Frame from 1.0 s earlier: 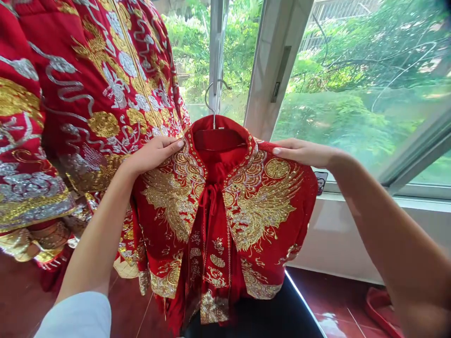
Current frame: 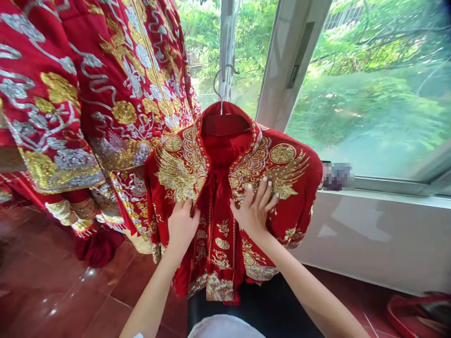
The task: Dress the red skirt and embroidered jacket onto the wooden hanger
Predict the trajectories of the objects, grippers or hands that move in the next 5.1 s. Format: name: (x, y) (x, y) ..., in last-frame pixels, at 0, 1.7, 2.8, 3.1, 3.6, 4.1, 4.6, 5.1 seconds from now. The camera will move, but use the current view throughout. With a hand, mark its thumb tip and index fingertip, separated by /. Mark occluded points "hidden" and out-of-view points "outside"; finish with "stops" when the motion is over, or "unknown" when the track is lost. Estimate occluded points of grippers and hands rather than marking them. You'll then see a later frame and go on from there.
red jacket with gold embroidery: (227, 192) (228, 187) (224, 188) (227, 183) (228, 175) (230, 179) stops
right hand: (236, 199)/(247, 184) (217, 209)/(215, 217) (220, 242)/(218, 233) (225, 224)/(224, 218) (252, 255)/(261, 252) (240, 263)/(243, 260) (243, 261)/(244, 264) (235, 257)/(237, 257)

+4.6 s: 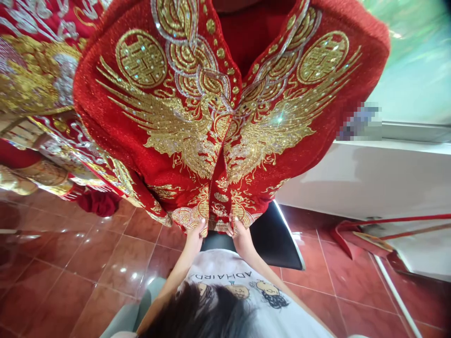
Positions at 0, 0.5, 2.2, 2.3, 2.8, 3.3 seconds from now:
left hand: (205, 220)/(203, 218) (216, 218)/(216, 214) (216, 217)/(206, 209) (216, 217)/(205, 209) (215, 217)/(209, 216) (213, 218)/(208, 216)
right hand: (234, 217)/(234, 219) (226, 216)/(228, 214) (221, 211)/(222, 207) (221, 211)/(222, 206) (213, 223)/(212, 235) (215, 217)/(222, 225)

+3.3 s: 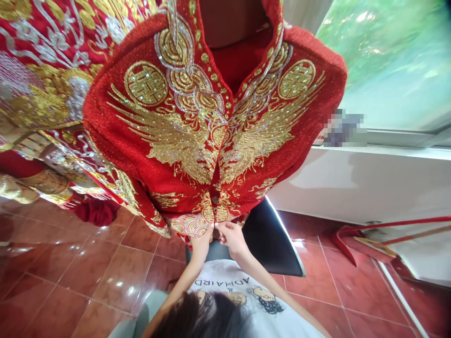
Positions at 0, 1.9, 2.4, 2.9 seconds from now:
red jacket with gold embroidery: (220, 141) (213, 150) (208, 157) (215, 153)
left hand: (212, 224)/(207, 222) (205, 214)/(202, 212) (206, 212)/(203, 212) (165, 209)/(176, 193)
right hand: (213, 222)/(221, 230) (213, 185)/(215, 186) (213, 123)/(220, 128) (314, 65)/(303, 54)

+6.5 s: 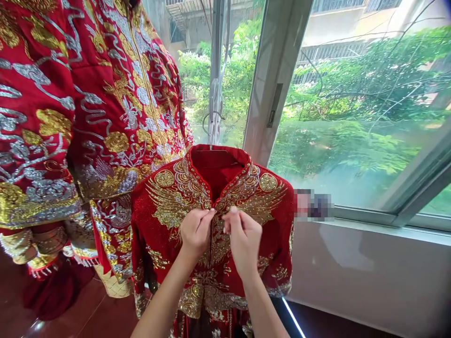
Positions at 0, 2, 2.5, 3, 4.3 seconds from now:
red jacket with gold embroidery: (213, 235) hidden hidden outside outside
red pleated skirt: (215, 324) (215, 324) (215, 324) (217, 266) (218, 281)

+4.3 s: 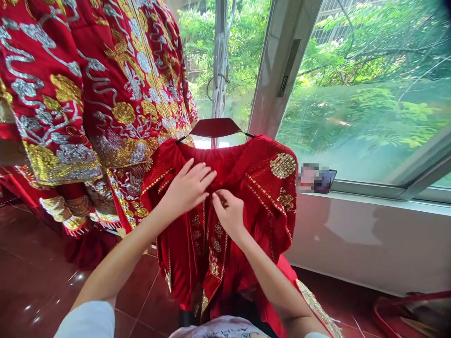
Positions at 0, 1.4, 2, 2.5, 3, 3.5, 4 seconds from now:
red pleated skirt: (218, 225) (219, 213) (216, 213) (217, 212) (215, 209) (216, 218) (216, 249)
left hand: (208, 194)/(213, 182) (197, 197)/(198, 202) (194, 195)/(194, 197) (194, 194)/(193, 199) (174, 157)/(157, 138) (132, 154)/(145, 152) unknown
right hand: (214, 194)/(210, 195) (198, 200)/(196, 205) (201, 214)/(200, 223) (199, 218)/(203, 227) (241, 165)/(277, 146) (295, 145)/(277, 142) (286, 188)/(270, 190)

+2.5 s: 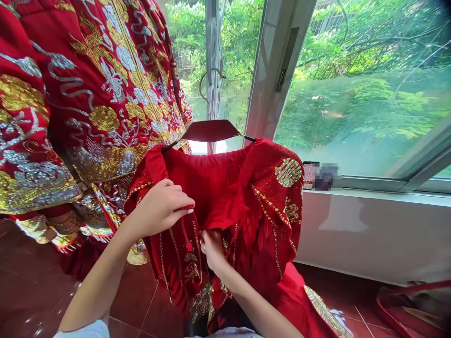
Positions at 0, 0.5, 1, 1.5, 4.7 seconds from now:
red pleated skirt: (218, 230) (217, 233) (219, 239) (219, 265) (237, 236)
left hand: (191, 209)/(191, 214) (167, 166)/(146, 146) (118, 165)/(134, 161) unknown
right hand: (199, 232)/(204, 241) (243, 173)/(284, 151) (303, 147)/(281, 144) (292, 194)/(275, 195) unknown

